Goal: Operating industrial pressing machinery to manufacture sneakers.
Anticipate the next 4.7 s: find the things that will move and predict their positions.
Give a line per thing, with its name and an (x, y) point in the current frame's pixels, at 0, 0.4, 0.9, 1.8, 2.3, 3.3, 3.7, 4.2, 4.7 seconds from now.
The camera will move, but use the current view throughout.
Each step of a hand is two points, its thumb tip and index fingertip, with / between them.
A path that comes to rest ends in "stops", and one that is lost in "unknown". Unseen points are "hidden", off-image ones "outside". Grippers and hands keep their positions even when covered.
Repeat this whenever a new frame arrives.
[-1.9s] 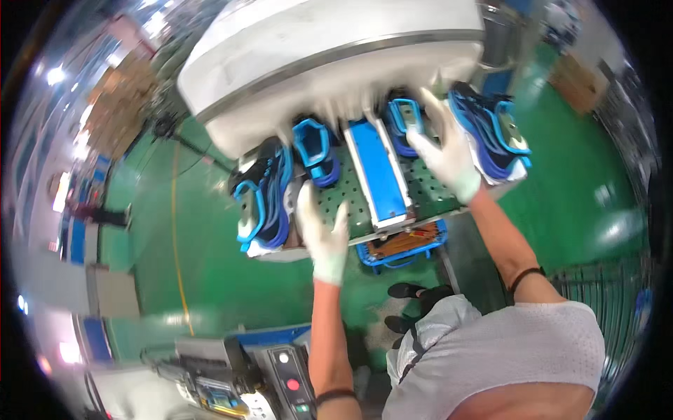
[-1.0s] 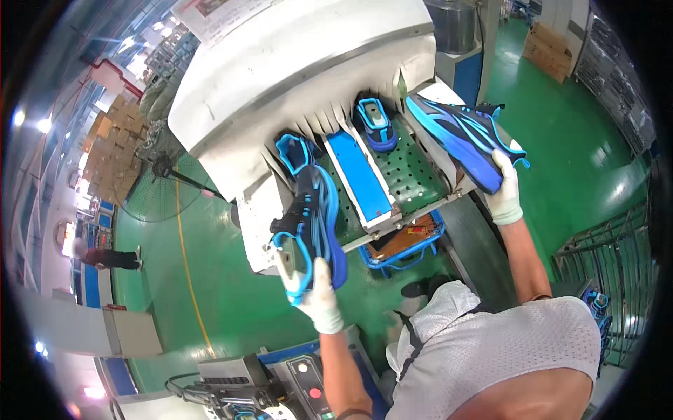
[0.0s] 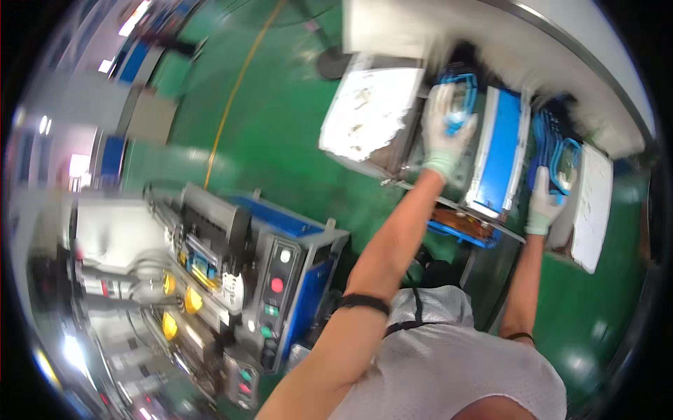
black and blue sneaker: (457, 92) (429, 120) (429, 120) (429, 120) (429, 120) hidden hidden hidden hidden
black and blue sneaker: (554, 155) (529, 168) hidden hidden outside hidden hidden hidden hidden
black and blue sneaker: hidden outside outside (357, 417) (267, 410) (237, 353) (239, 367) (227, 368) (219, 352)
black and blue sneaker: hidden (192, 368) (192, 368) (192, 368) (192, 368) (192, 368) (192, 368) (192, 368) (207, 350)
left hand: (475, 123)/(449, 86) (402, 241)/(394, 218) (379, 405)/(382, 403) (362, 416)/(364, 417) (276, 416)/(262, 414) (294, 389)/(291, 388) (289, 387)/(286, 386) (232, 399)/(226, 402) (215, 352)/(212, 357)
right hand: (539, 172)/(556, 166) (511, 134)/(548, 116) (347, 327)/(337, 319) (329, 379)/(327, 369) (269, 405)/(273, 401) (243, 346)/(243, 344) (247, 364)/(244, 358) (239, 367)/(234, 357) (235, 359)/(230, 341)

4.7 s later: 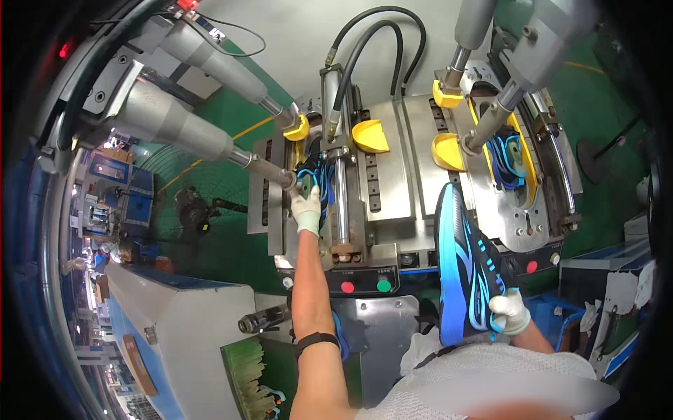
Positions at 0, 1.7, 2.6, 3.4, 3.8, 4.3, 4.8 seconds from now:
black and blue sneaker: (468, 265) (303, 190) (303, 190) (303, 190) (303, 190) hidden hidden
black and blue sneaker: (316, 176) (370, 398) (378, 396) (375, 395) (373, 397) (378, 384) (517, 379)
black and blue sneaker: (506, 157) hidden (486, 160) (499, 140) (515, 209) (431, 372) (542, 396)
left hand: (316, 188)/(298, 184) (394, 403)/(385, 407) (390, 403)/(380, 405) (397, 390)/(381, 402) (393, 392)/(383, 400) (394, 391)/(385, 386) (491, 379)/(492, 372)
right hand: (489, 303)/(479, 265) (361, 293)/(349, 275) (489, 137)/(487, 127) (497, 126)/(492, 128) (534, 214)/(526, 197) (449, 372)/(448, 364) (528, 397)/(540, 386)

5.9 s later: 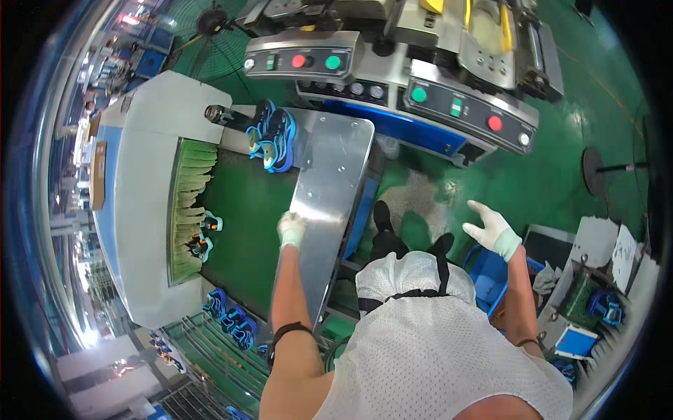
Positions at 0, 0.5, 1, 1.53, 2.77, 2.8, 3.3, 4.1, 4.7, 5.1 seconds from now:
black and blue sneaker: (260, 128) (260, 128) (260, 128) (262, 118) (288, 341) (289, 343) (283, 340) (280, 337) (256, 332) (240, 327)
black and blue sneaker: (279, 140) (279, 140) (279, 140) (300, 127) (337, 138) (334, 142) (275, 288) (282, 313) stops
left hand: (282, 222)/(286, 220) (274, 193)/(274, 191) (268, 199)/(269, 196) (275, 130)/(261, 126) (300, 340)/(295, 355) (299, 341)/(294, 355) (296, 338)/(289, 350) (289, 335)/(289, 349) (264, 326)/(263, 338) (247, 319)/(247, 330)
right hand: (456, 224)/(459, 196) (291, 143)/(295, 130) (288, 131)/(285, 123) (300, 138)/(311, 117) (340, 135)/(347, 131) (339, 139)/(344, 134) (284, 285)/(286, 277) (294, 258)/(294, 242) (343, 191)/(348, 181) (310, 198)/(313, 191)

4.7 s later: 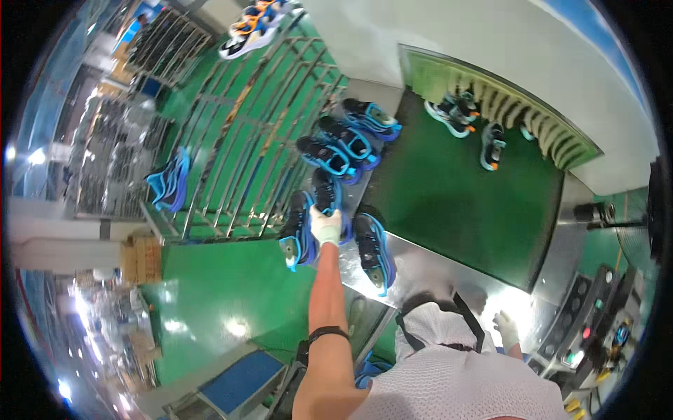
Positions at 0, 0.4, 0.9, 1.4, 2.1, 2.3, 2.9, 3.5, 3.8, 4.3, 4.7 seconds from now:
black and blue sneaker: (328, 199) (330, 171) (337, 179) (337, 179) (337, 179) (337, 179) (337, 179) hidden hidden hidden hidden
black and blue sneaker: (373, 250) (373, 250) (373, 250) (377, 254) (417, 265) (417, 265) (417, 265) hidden hidden hidden hidden
small black, white and mint sneaker: (447, 118) (447, 118) (447, 118) (447, 118) (447, 118) (447, 118) (470, 200) (529, 398) outside outside (540, 415)
left hand: (337, 209)/(315, 203) (342, 179)/(323, 176) (345, 203)/(319, 201) (371, 261)/(349, 247) (430, 227)/(428, 207) (443, 152)/(427, 130) (471, 187)/(471, 184) (542, 406)/(554, 408) (549, 414)/(556, 412) (549, 394)/(554, 391) (551, 358)/(554, 351)
right hand: (497, 317)/(500, 312) (499, 285)/(501, 279) (504, 296)/(507, 290) (490, 333)/(493, 330) (479, 371)/(481, 369) (447, 400)/(445, 400) (496, 336)/(499, 330) (522, 402)/(522, 396) outside outside (546, 413)/outside

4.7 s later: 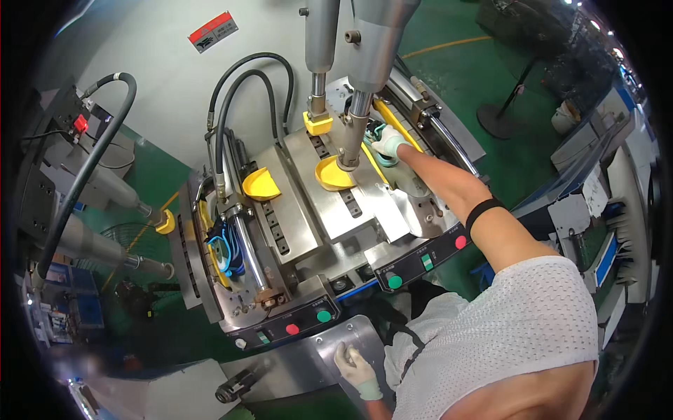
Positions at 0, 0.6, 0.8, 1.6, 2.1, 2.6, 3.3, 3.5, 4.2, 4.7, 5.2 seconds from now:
black and blue sneaker: (225, 250) (225, 250) (225, 250) (225, 250) (225, 250) (225, 250) (225, 250) (225, 250) (225, 250) (225, 250) (230, 234)
small black, white and mint sneaker: (381, 144) (380, 128) stops
small black, white and mint sneaker: outside outside outside outside outside outside outside outside outside (330, 388) (394, 265)
left hand: (352, 350)/(342, 343) (282, 237)/(261, 215) unknown
right hand: (373, 145)/(386, 132) (374, 96)/(377, 73) (338, 52)/(344, 36) (331, 46)/(339, 34) (317, 28)/(312, 11) (369, 139)/(374, 92) (399, 290)/(385, 269) (425, 313)/(418, 292) (418, 338)/(417, 318) (336, 367)/(327, 377) (403, 273)/(358, 259)

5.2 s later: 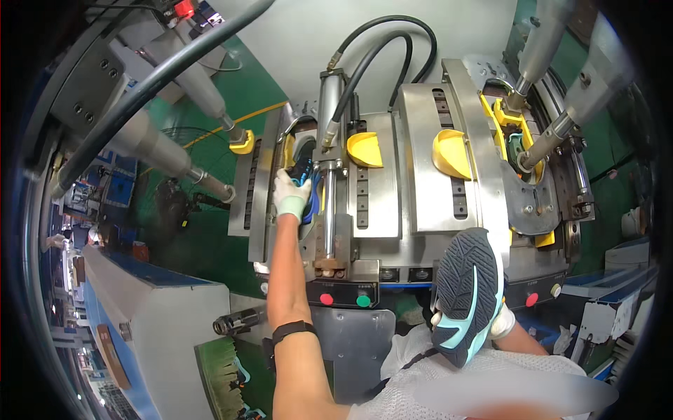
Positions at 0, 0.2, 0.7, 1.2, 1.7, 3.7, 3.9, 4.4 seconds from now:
black and blue sneaker: (305, 181) (289, 181) (302, 350) (345, 370) (321, 386) (321, 386) (321, 386) (341, 383)
small black, white and mint sneaker: (468, 296) (451, 275) (290, 195) (320, 149) (295, 179) stops
left hand: (308, 181)/(284, 171) (285, 176)/(262, 167) (306, 363)/(284, 363) (364, 375)/(346, 382) (238, 351)/(213, 344) (255, 335)/(237, 327) (296, 367)/(285, 362) (358, 376)/(333, 370)
right hand: (479, 312)/(443, 276) (479, 307)/(435, 269) (286, 192)/(290, 186) (312, 157)/(324, 147) (192, 161)/(212, 113) (212, 234)/(214, 189) (313, 319)/(297, 293) (395, 330)/(389, 305)

